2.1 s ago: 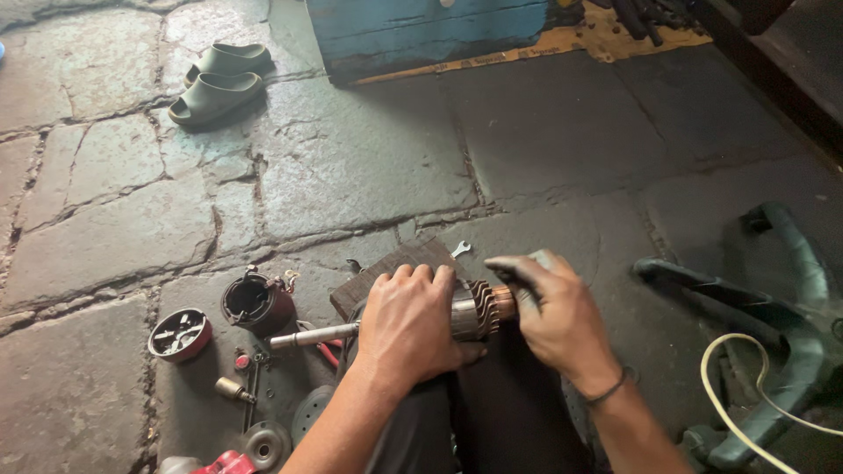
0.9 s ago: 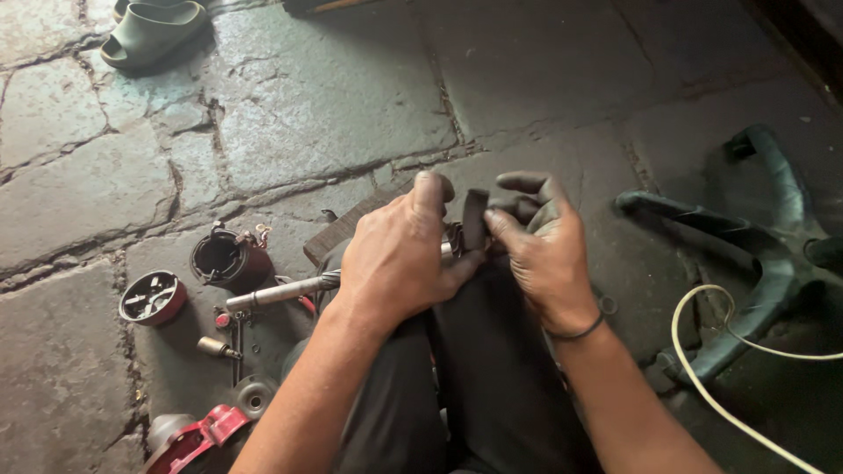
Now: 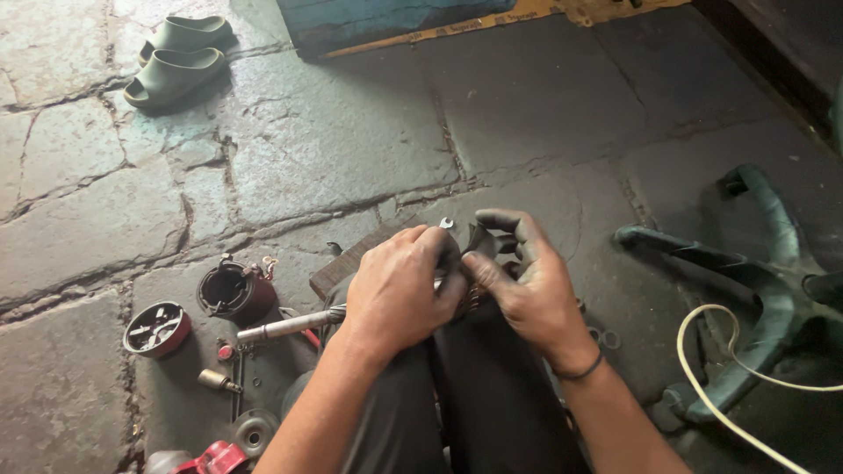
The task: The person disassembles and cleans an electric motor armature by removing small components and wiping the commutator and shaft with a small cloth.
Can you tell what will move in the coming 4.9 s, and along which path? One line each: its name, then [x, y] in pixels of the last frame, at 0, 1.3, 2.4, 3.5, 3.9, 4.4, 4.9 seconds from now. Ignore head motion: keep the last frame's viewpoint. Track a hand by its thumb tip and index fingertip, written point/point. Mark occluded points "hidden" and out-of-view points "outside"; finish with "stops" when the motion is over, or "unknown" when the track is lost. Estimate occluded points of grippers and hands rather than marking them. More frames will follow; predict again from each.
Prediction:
small dark abrasive cloth: [479, 242] [477, 282] hidden [511, 292] [513, 307] [506, 287] [503, 325]
left hand: [458, 270]/[440, 254] [451, 316]/[421, 271] [445, 330]/[408, 269] [448, 341]/[420, 273] [447, 277]/[422, 271] stops
right hand: [470, 260]/[477, 223] [488, 300]/[474, 265] [479, 287]/[465, 261] [495, 294]/[497, 282] [491, 307]/[490, 295] [489, 288]/[489, 282] [487, 311]/[492, 305]

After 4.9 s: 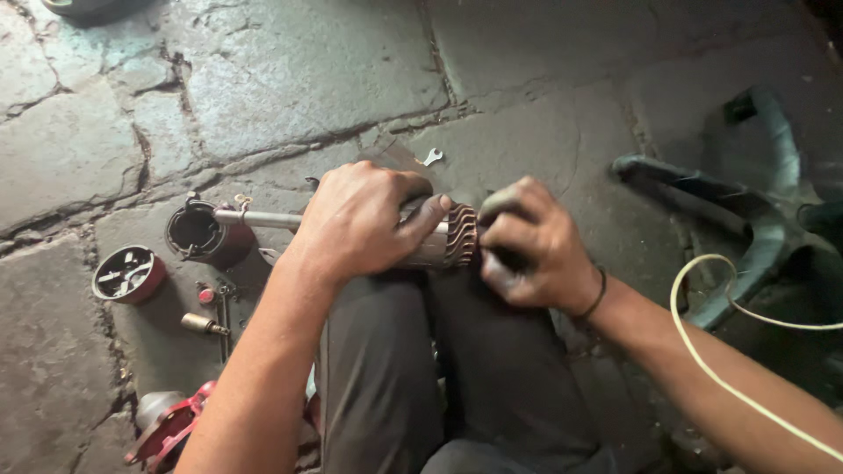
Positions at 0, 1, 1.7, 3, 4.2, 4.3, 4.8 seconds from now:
metal motor armature with copper commutator: [393, 230] [393, 233] [387, 215] [394, 212] [407, 207] stops
small dark abrasive cloth: [508, 257] [514, 251] [487, 209] [511, 236] [500, 264] [515, 232] [510, 243]
left hand: [446, 205]/[422, 201] [446, 204]/[421, 198] [401, 175]/[364, 169] [416, 150]/[376, 150] [416, 141]/[381, 153] [416, 144]/[379, 155] [414, 150]/[380, 162]
right hand: [491, 242]/[497, 235] [491, 247]/[495, 235] [486, 202]/[484, 202] [484, 232]/[488, 227] [481, 253]/[492, 243] [487, 230]/[495, 224] [486, 246]/[490, 241]

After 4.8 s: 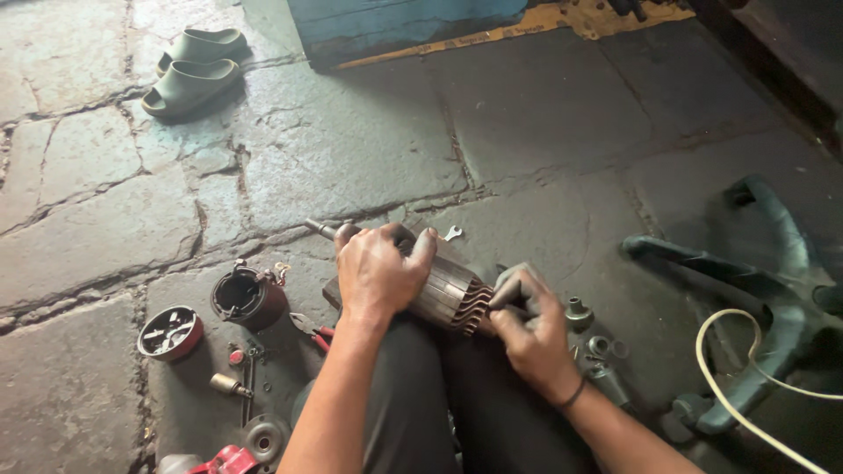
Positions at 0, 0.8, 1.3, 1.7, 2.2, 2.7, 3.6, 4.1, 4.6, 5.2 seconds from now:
small dark abrasive cloth: [514, 311] [511, 318] [500, 337] [500, 333] [513, 295] [491, 346] [515, 297] [494, 351] [517, 291] [500, 344]
right hand: [493, 313]/[497, 309] [491, 327]/[491, 322] [488, 332]/[490, 327] [488, 329]/[490, 322] [492, 304]/[493, 302] [478, 330]/[485, 324] [492, 305]/[499, 297] [481, 330]/[493, 325] [490, 299]/[497, 295] [487, 335]/[493, 327]

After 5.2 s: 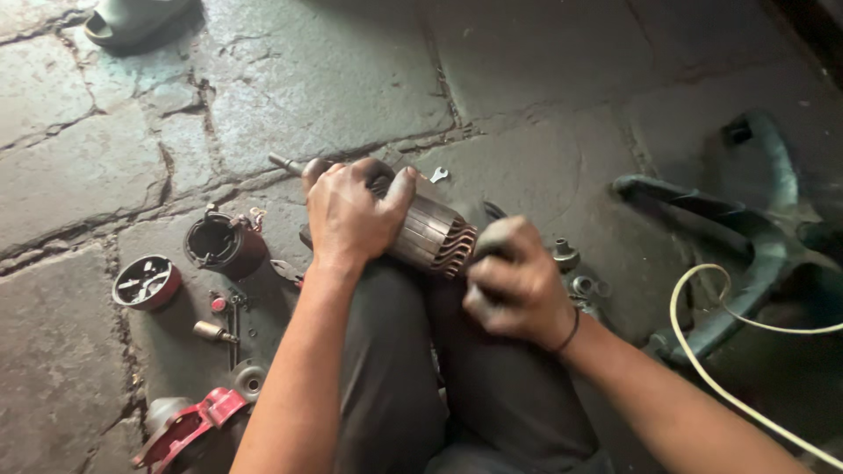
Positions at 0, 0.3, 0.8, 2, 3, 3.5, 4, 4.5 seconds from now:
metal motor armature with copper commutator: [402, 225] [405, 227] [410, 226] [404, 228] [405, 232] [406, 249] [397, 250] [395, 250]
small dark abrasive cloth: [489, 291] [491, 300] [550, 242] [541, 236] [539, 234] [513, 235] [523, 237] [513, 234]
left hand: [415, 172]/[390, 181] [416, 171]/[391, 180] [419, 172]/[392, 181] [413, 173]/[389, 183] [430, 208]/[383, 184] [441, 231]/[367, 216] [413, 224]/[369, 214] [415, 216]/[357, 220]
right hand: [475, 282]/[481, 273] [479, 284]/[483, 271] [580, 211]/[554, 213] [519, 233]/[522, 220] [534, 240]/[542, 221] [514, 229]/[509, 214] [498, 244]/[508, 204] [496, 230]/[494, 215]

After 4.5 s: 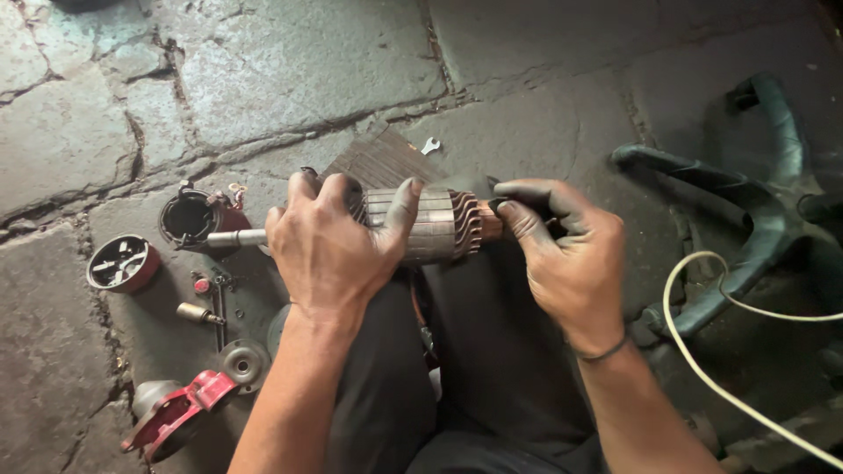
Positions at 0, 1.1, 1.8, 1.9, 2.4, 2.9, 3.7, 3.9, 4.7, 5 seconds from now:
small dark abrasive cloth: [524, 211] [506, 224] [530, 198] [531, 212] [519, 229] [492, 241] [495, 236] [491, 241] [492, 235] [523, 202]
left hand: [414, 189]/[349, 192] [423, 213]/[358, 201] [412, 203]/[359, 196] stops
right hand: [505, 205]/[503, 188] [478, 215]/[485, 213] [519, 205]/[521, 186] [527, 216]/[523, 198] [506, 224]/[494, 207] [499, 234]/[472, 217] [487, 225]/[474, 210] [494, 230]/[475, 216] [497, 233]/[475, 220] [513, 198]/[508, 184]

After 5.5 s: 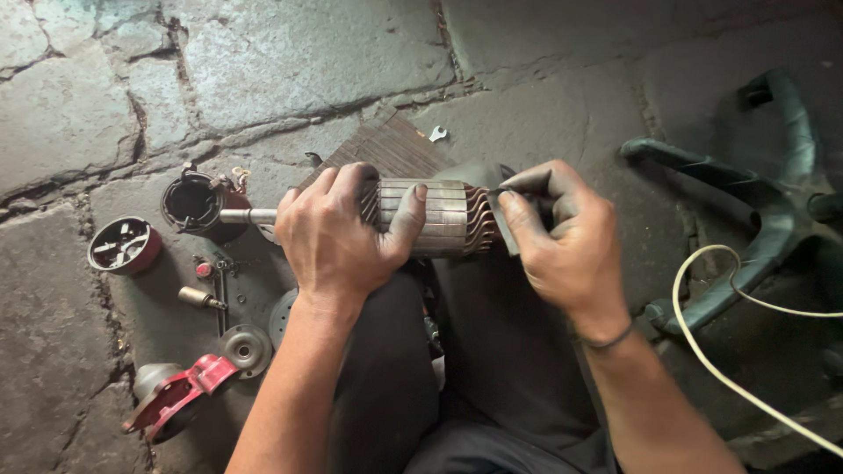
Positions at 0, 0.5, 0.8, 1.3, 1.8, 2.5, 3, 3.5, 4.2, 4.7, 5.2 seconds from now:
small dark abrasive cloth: [507, 221] [481, 231] [488, 215] [493, 207] [497, 254] [530, 219] [519, 243] [519, 243] [520, 233] [522, 228] [522, 237]
left hand: [418, 190]/[367, 173] [419, 192]/[368, 172] [416, 192]/[368, 175] [417, 192]/[366, 174] [413, 194]/[362, 175] [408, 192]/[363, 177] [412, 191]/[364, 176] [412, 190]/[364, 177] [397, 186]/[367, 184] [385, 185]/[367, 184] [383, 187]/[366, 185]
right hand: [509, 193]/[510, 192] [495, 187]/[505, 192] [497, 182]/[507, 189] [493, 179]/[506, 183] [503, 210]/[507, 208] [527, 216]/[508, 195] [492, 234]/[485, 217] [493, 230]/[486, 218] [494, 221]/[488, 211] [499, 219]/[489, 208] [499, 226]/[489, 215]

